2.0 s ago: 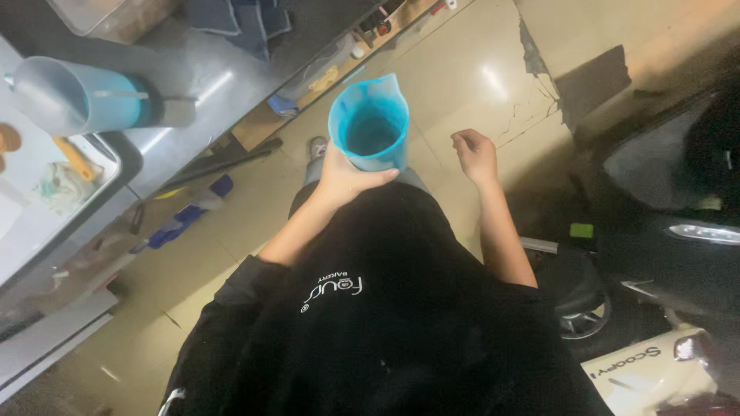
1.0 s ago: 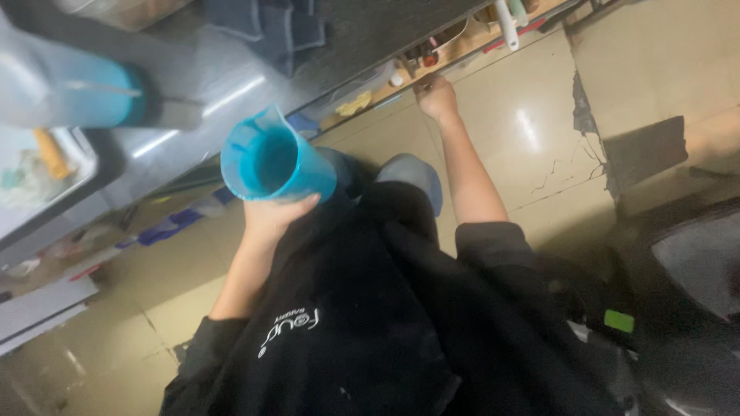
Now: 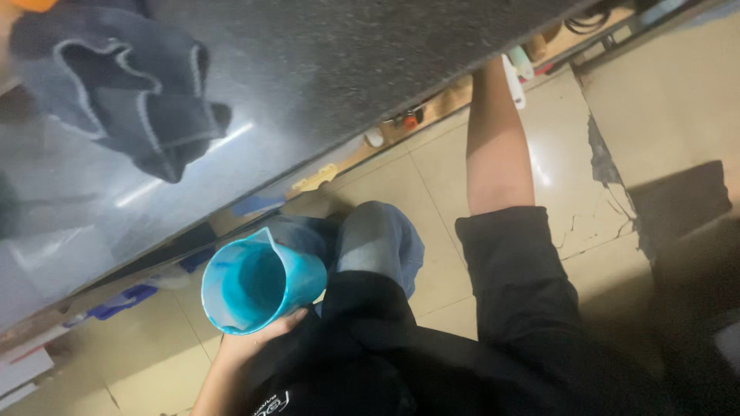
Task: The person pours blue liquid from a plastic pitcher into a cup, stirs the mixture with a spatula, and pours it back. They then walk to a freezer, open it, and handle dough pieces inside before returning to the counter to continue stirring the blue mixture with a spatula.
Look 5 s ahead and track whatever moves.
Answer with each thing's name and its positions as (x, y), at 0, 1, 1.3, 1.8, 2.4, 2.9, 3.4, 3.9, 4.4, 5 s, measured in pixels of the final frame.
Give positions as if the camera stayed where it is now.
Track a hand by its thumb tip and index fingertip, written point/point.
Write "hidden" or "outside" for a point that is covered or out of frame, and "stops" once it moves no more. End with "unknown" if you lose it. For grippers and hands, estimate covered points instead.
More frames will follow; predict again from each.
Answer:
blue-coated plastic pitcher: (261, 281) (240, 294) (230, 292) outside hidden hidden hidden hidden hidden hidden
left hand: (299, 316)/(285, 280) (281, 330)/(240, 269) (266, 339)/(226, 262) outside unknown
right hand: (451, 13)/(458, 2) outside outside (572, 134)/(557, 123) unknown

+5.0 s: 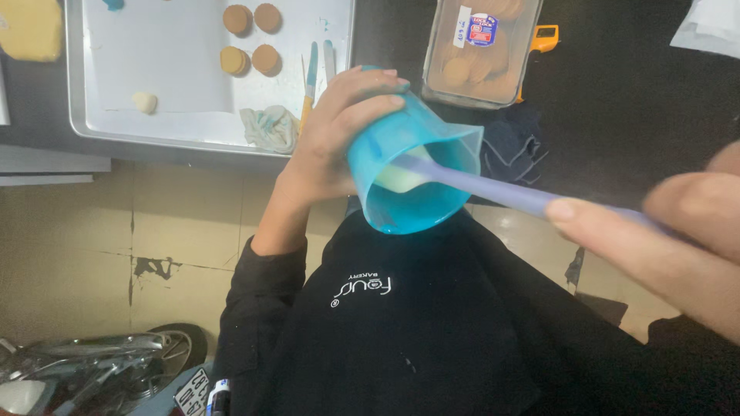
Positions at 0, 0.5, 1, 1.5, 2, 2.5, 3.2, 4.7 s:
blue-coated plastic pitcher: (409, 158) (408, 157) (404, 147) (396, 142) (386, 139) (392, 141) (395, 143) (319, 89)
spatula with purple handle: (503, 193) (467, 174) (463, 160) (474, 150) (473, 158) (465, 156) (466, 133) (477, 82)
left hand: (411, 175)/(400, 103) (406, 170)/(402, 110) (399, 159)/(390, 91) (393, 165)/(383, 90) (375, 171)/(373, 87) (374, 191)/(386, 96) (376, 187)/(385, 94) (349, 89)/(263, 74)
right hand: (606, 249)/(549, 221) (522, 215)/(514, 175) (511, 193)/(497, 153) (520, 178)/(512, 146) (520, 181)/(503, 148) (543, 161)/(485, 144) (556, 162)/(495, 127) (596, 176)/(528, 119)

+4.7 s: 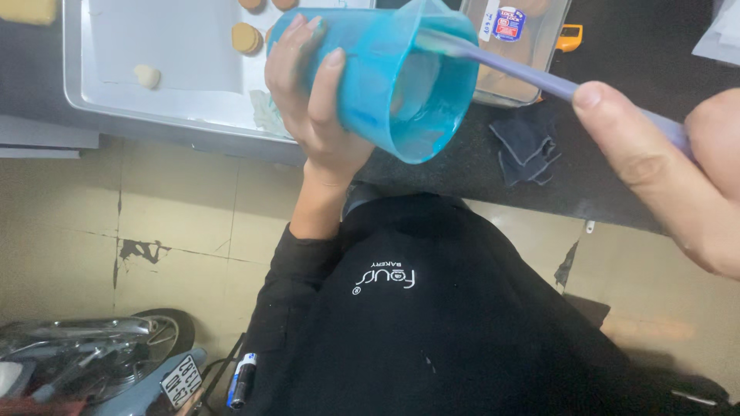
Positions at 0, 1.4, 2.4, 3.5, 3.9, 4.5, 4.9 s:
blue-coated plastic pitcher: (379, 76) (446, 116) (446, 119) (415, 95) (405, 99) (432, 90) (397, 97)
spatula with purple handle: (538, 79) (474, 82) (504, 83) (451, 146) (434, 123) (463, 77) (454, 86)
left hand: (404, 78)/(332, 58) (426, 168)/(454, 65) (423, 163)/(449, 67) (422, 102)/(390, 60) (419, 122)/(387, 37) (434, 114)/(416, 39) (411, 96)/(367, 53)
right hand: (647, 177)/(592, 119) (565, 94)/(528, 57) (588, 113)/(552, 70) (471, 194)/(503, 159) (512, 135)/(517, 136) (512, 99)/(508, 86) (493, 109)/(486, 73)

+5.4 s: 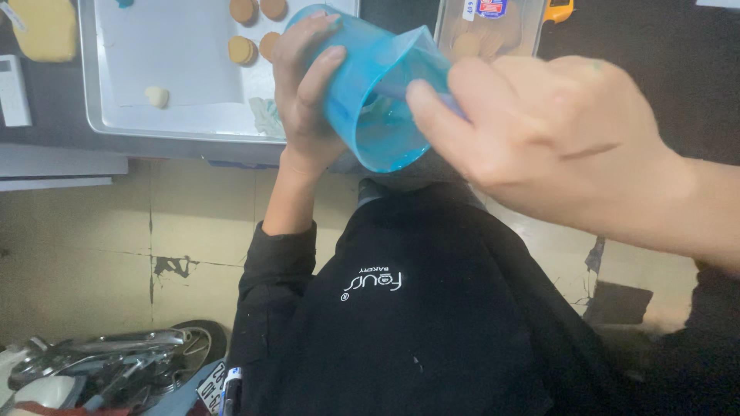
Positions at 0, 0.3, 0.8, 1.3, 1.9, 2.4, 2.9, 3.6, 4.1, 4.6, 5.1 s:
blue-coated plastic pitcher: (368, 83) (362, 70) (364, 86) (364, 73) (358, 67) (358, 66) (369, 66) (365, 63) (369, 66) (375, 68) (363, 69)
spatula with purple handle: (399, 90) (415, 75) (415, 96) (412, 98) (422, 92) (427, 88) (423, 75) (420, 81) (420, 97) (431, 84) (427, 96)
left hand: (387, 83)/(339, 50) (357, 77)/(359, 44) (350, 92)/(382, 68) (350, 84)/(373, 68) (342, 71)/(365, 56) (342, 69)/(367, 55) (352, 71)/(377, 54) (343, 69)/(371, 52) (350, 69)/(377, 57) (357, 75)/(384, 60) (349, 72)/(376, 59)
right hand: (454, 113)/(420, 77) (460, 93)/(455, 76) (411, 104)/(404, 78) (425, 102)/(431, 105) (457, 107)/(460, 100) (462, 106)/(464, 97) (438, 85)/(440, 77) (450, 91)/(449, 86) (442, 106)/(440, 102) (451, 97)/(450, 91) (458, 109)/(458, 105)

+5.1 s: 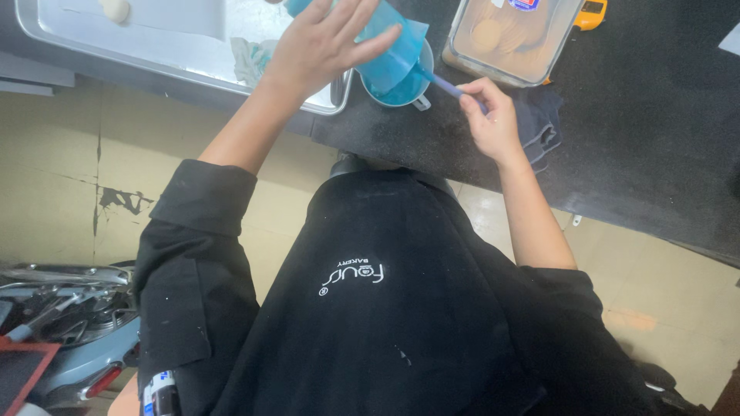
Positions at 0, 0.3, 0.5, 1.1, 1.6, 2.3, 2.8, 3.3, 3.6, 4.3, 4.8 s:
blue-coated plastic pitcher: (370, 35) (372, 35) (373, 34) (349, 17) (361, 23) (360, 27) (368, 29) (343, 22) (354, 21) (355, 17) (378, 56)
spatula with purple handle: (430, 76) (436, 63) (429, 88) (444, 75) (441, 72) (458, 67) (436, 102) (443, 82) (437, 86) (473, 63) (397, 51)
left hand: (353, 34)/(386, 27) (351, 29)/(382, 24) (353, 30)/(387, 22) (316, 16)/outside (355, 61)/outside (346, 41)/(371, 6) (341, 29)/(380, 16) (337, 45)/outside (350, 59)/outside (353, 62)/outside (392, 74)/outside
right hand: (459, 98)/(459, 93) (463, 90)/(463, 85) (449, 101)/(450, 100) (478, 98)/(478, 90) (467, 98)/(469, 83) (498, 92)/(494, 78) (468, 112)/(459, 114) (479, 111)/(478, 99) (474, 110)/(471, 98) (514, 96)/(514, 85) (430, 79)/(423, 50)

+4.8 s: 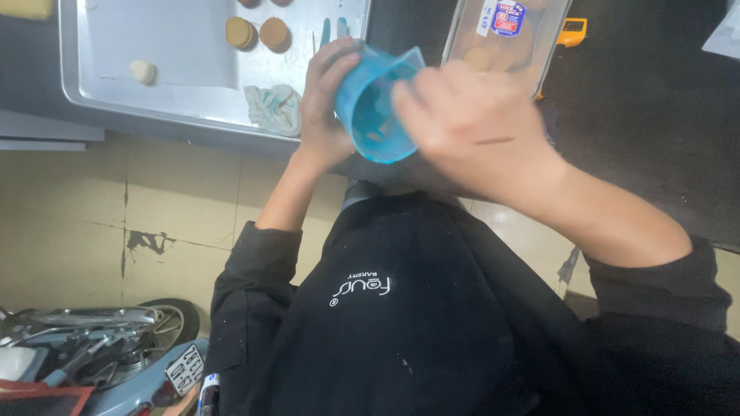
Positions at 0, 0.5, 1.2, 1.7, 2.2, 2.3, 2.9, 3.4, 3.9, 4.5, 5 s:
blue-coated plastic pitcher: (378, 102) (353, 87) (339, 90) (390, 96) (334, 63) (344, 62) (353, 47) (380, 69) (349, 60) (367, 64) (347, 53)
spatula with purple handle: (393, 102) (364, 112) (398, 100) (444, 127) (464, 104) (471, 102) (474, 118) (469, 91) (486, 106) (428, 131) (447, 112)
left hand: (392, 114)/(355, 55) (368, 96)/(326, 66) (360, 115)/(374, 132) (401, 122)/(429, 154) (352, 66)/(339, 67) (361, 66)/(323, 48) (356, 66)/(329, 21) (378, 82)/(411, 69) (356, 65)/(377, 56) (352, 67)/(396, 65) (324, 59)/(364, 50)
right hand: (424, 121)/(415, 100) (392, 123)/(366, 89) (443, 133)/(430, 121) (464, 147)/(442, 130) (506, 130)/(502, 126) (508, 129)/(509, 120) (533, 147)/(527, 129) (497, 118)/(493, 102) (530, 123)/(529, 111) (457, 142)/(447, 140) (476, 131)/(472, 124)

